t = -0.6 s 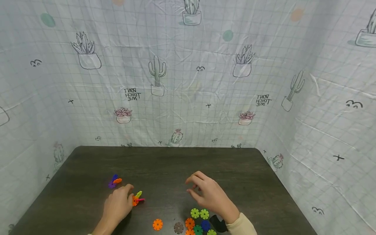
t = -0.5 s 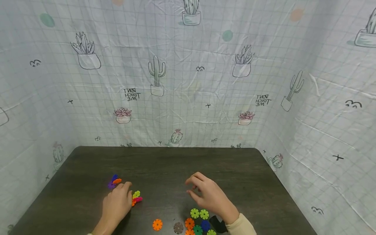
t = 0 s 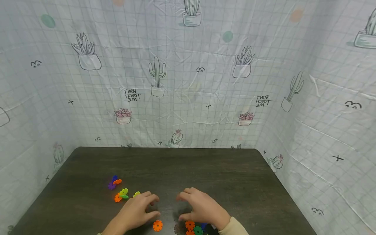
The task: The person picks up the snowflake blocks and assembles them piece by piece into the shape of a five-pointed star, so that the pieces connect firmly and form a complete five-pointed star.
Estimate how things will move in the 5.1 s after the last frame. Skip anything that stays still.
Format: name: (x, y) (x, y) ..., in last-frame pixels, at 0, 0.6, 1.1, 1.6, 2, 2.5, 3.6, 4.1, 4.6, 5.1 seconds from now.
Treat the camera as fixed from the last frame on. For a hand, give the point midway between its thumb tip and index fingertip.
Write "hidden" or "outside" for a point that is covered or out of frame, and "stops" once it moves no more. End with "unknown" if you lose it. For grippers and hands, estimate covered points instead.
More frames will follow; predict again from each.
orange snowflake block: (157, 226) (157, 223) (154, 225) (154, 221) (154, 222) (162, 186) (179, 169) (179, 171) (177, 174) (176, 175)
brown snowflake block: (179, 228) (177, 227) (178, 228) (177, 227) (178, 227) (179, 193) (188, 166) (189, 166) (185, 172) (183, 172)
left hand: (167, 208) (167, 219) (164, 221) (165, 220) (164, 220) (174, 184) (188, 165) (186, 167) (186, 170) (184, 171)
right hand: (184, 210) (185, 227) (186, 226) (186, 226) (187, 226) (187, 194) (194, 166) (195, 166) (193, 169) (191, 170)

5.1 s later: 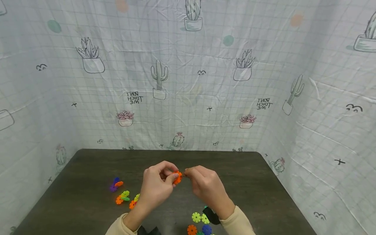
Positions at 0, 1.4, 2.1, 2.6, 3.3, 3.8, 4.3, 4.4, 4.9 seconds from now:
orange snowflake block: (177, 178) (176, 177) (172, 172) (173, 172) (171, 171) (169, 170) (171, 171) stops
brown snowflake block: (184, 174) (184, 173) (180, 168) (181, 169) (180, 169) (175, 163) (177, 163) stops
left hand: (185, 173) (186, 173) (182, 168) (182, 167) (180, 166) (176, 166) (178, 166) stops
right hand: (192, 173) (189, 176) (170, 214) (163, 234) (167, 234) (187, 175) (189, 171) stops

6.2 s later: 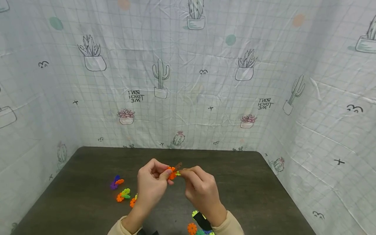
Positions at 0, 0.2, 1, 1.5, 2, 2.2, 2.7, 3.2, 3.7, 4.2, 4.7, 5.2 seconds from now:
orange snowflake block: (172, 173) (171, 172) (170, 173) (170, 174) (160, 187) (153, 199) (138, 209) (136, 209) stops
brown snowflake block: (178, 166) (178, 164) (177, 167) (177, 167) (166, 183) (160, 190) (146, 206) (143, 205) stops
lime snowflake block: (178, 173) (177, 172) (174, 175) (175, 176) (168, 189) (160, 201) (145, 211) (143, 211) (140, 210) stops
orange snowflake block: (192, 228) (192, 228) (192, 228) (192, 228) (192, 228) (192, 228) (192, 228) (192, 228) (192, 228) (190, 228) (189, 226) (186, 196)
lime snowflake block: (194, 213) (194, 213) (194, 213) (194, 213) (194, 213) (194, 213) (194, 213) (194, 213) (194, 213) (197, 209) (197, 209) (199, 186)
left hand: (178, 168) (177, 167) (176, 169) (176, 170) (168, 182) (161, 193) (148, 205) (163, 195) (201, 230) (200, 231) (198, 226) (195, 194)
right hand: (189, 172) (188, 171) (185, 174) (183, 175) (196, 174) (199, 177) (197, 185) (197, 199) (199, 212) (200, 211) (201, 210) (201, 187)

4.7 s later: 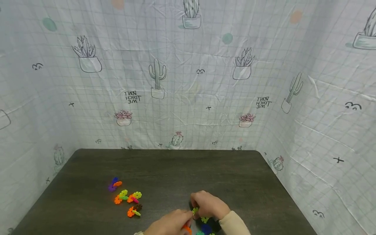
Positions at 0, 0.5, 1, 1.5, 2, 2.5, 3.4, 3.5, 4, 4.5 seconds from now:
orange snowflake block: (187, 228) (183, 198) (176, 174) (176, 175) (175, 176) (175, 176) (176, 177) (176, 177) (173, 175) (169, 169)
lime snowflake block: (195, 211) (195, 187) (188, 170) (183, 172) (183, 174) (183, 174) (181, 175) (181, 174) (180, 171) (175, 162)
left hand: (197, 227) (193, 195) (188, 171) (188, 173) (186, 174) (186, 174) (184, 175) (185, 175) (182, 172) (177, 167)
right hand: (200, 211) (200, 188) (198, 170) (194, 173) (194, 173) (193, 173) (192, 175) (192, 175) (193, 173) (187, 196)

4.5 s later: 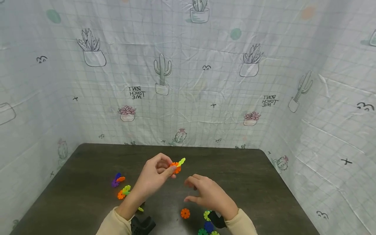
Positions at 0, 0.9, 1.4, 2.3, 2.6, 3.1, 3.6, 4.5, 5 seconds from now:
orange snowflake block: (175, 168) (178, 169) (178, 170) (179, 170) (178, 171) (178, 172) stops
orange snowflake block: (185, 213) (184, 214) (185, 212) (188, 171) (187, 172) (188, 173) (188, 175) (184, 179) (184, 179)
lime snowflake block: (182, 161) (184, 161) (184, 163) (185, 164) (185, 165) (184, 166) (186, 167) (183, 171) (184, 170)
left hand: (182, 166) (186, 166) (186, 166) (187, 168) (186, 169) (186, 170) (187, 171) (185, 174) (187, 172)
right hand: (192, 194) (191, 214) (191, 208) (195, 171) (195, 172) (195, 173) (195, 174) (191, 178) (192, 179)

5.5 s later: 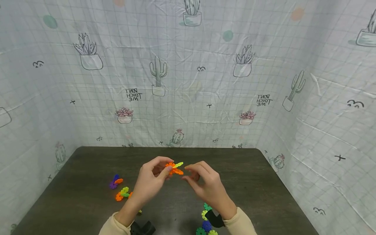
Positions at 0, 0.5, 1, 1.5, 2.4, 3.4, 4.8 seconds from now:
orange snowflake block: (170, 168) (165, 164) (164, 161) (165, 162) (172, 166) (174, 168) (172, 159)
orange snowflake block: (179, 172) (172, 169) (171, 166) (172, 167) (180, 171) (181, 172) (180, 161)
lime snowflake block: (179, 164) (174, 162) (173, 160) (174, 161) (180, 164) (182, 165) (176, 165)
green snowflake block: (207, 206) (207, 206) (207, 203) (204, 201) (190, 171) (188, 172) (189, 162)
lime snowflake block: (204, 215) (204, 215) (205, 212) (199, 208) (195, 206) stops
left hand: (180, 165) (176, 159) (175, 158) (176, 158) (182, 163) (184, 166) (182, 161)
right hand: (191, 173) (199, 190) (212, 208) (207, 201) (195, 171) (194, 172) (194, 165)

